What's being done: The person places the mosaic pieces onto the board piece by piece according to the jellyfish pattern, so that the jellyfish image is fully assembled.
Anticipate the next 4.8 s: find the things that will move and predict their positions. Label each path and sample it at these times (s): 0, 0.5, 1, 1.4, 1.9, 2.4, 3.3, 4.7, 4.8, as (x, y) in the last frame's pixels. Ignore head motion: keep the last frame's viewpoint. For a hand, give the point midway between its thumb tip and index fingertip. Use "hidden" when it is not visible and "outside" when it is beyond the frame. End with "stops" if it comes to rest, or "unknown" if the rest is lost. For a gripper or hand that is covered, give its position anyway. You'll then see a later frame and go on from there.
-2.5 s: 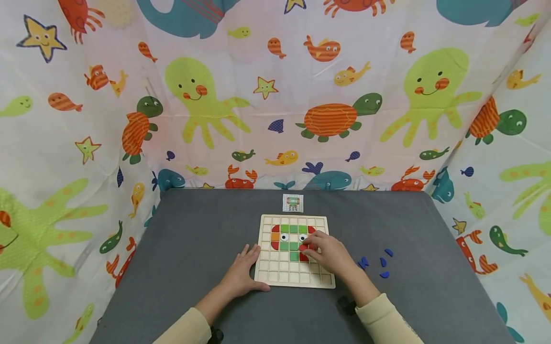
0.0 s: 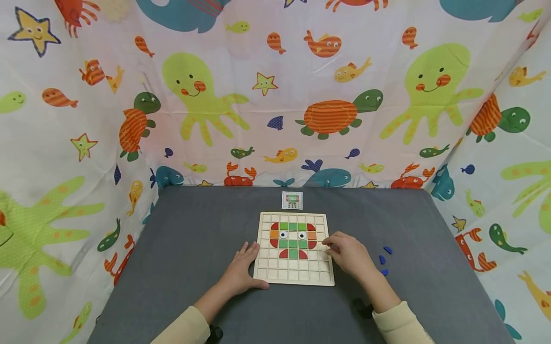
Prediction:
blue semicircle mosaic piece: (388, 250) (388, 250) (388, 250) (388, 250) (387, 248) (372, 245) (323, 253) (304, 263) (304, 263)
right hand: (326, 248) (364, 247) (384, 248) (388, 251) (387, 250) (372, 246) (322, 255) (303, 263) (306, 262)

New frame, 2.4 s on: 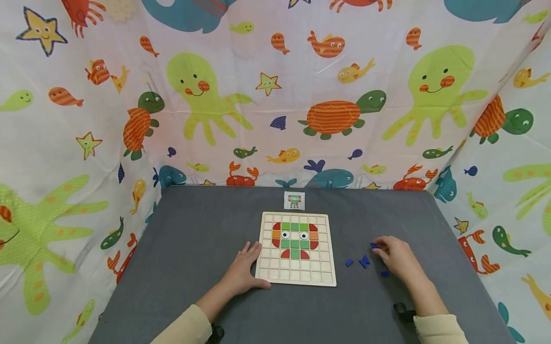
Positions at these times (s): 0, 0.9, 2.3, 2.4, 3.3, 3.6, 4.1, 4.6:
blue semicircle mosaic piece: (375, 246) (325, 254) (305, 263) stops
right hand: (374, 247) (324, 255) (305, 263) (307, 263) (367, 261) (380, 262) (383, 262) (384, 259)

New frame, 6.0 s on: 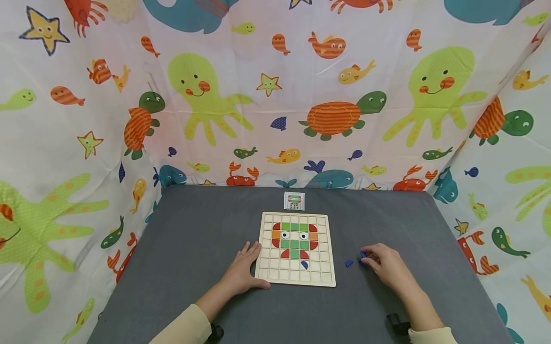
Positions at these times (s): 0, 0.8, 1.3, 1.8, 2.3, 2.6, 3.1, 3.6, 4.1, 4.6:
blue semicircle mosaic piece: (363, 255) (329, 259) (312, 270) (306, 275) stops
right hand: (362, 254) (328, 259) (311, 270) (306, 275) (306, 276) (304, 275) (307, 274) (333, 270) (370, 264) (386, 270)

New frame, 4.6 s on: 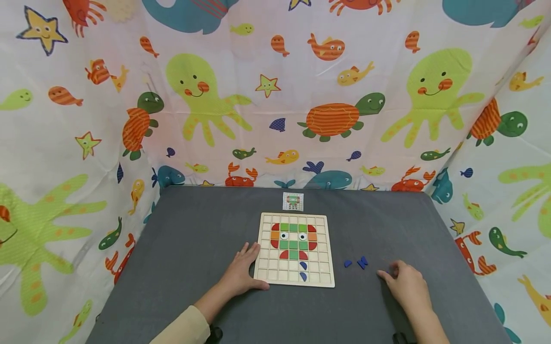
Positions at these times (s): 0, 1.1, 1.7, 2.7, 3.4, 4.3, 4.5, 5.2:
blue semicircle mosaic piece: hidden (378, 266) (358, 260) (304, 262) (293, 264) stops
right hand: (385, 270) (376, 266) (356, 259) (304, 262) (292, 266) (291, 265) (291, 264) (320, 258)

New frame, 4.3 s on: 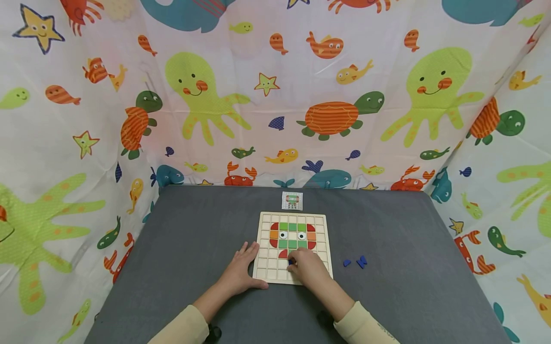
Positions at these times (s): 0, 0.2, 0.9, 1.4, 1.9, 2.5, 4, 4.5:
blue semicircle mosaic piece: hidden hidden hidden hidden (365, 261) (371, 264) (362, 257) (346, 255)
right hand: (290, 264) (290, 264) (319, 257) (355, 258) (363, 262) (369, 263) (362, 258) (346, 255)

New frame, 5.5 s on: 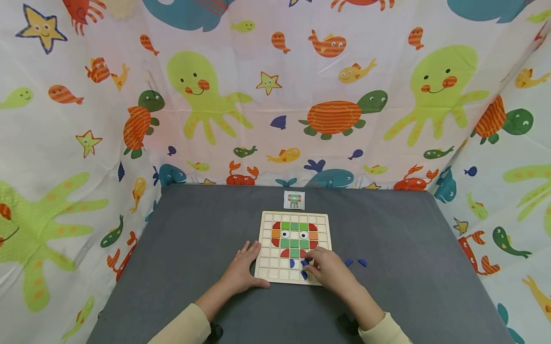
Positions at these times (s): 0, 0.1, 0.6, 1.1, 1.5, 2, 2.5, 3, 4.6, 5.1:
blue semicircle mosaic piece: (307, 261) (304, 264) (295, 271) (293, 273) stops
right hand: (305, 263) (302, 265) (296, 272) (294, 273) (295, 274) (302, 268) (339, 259) (348, 262) (347, 267) (346, 262)

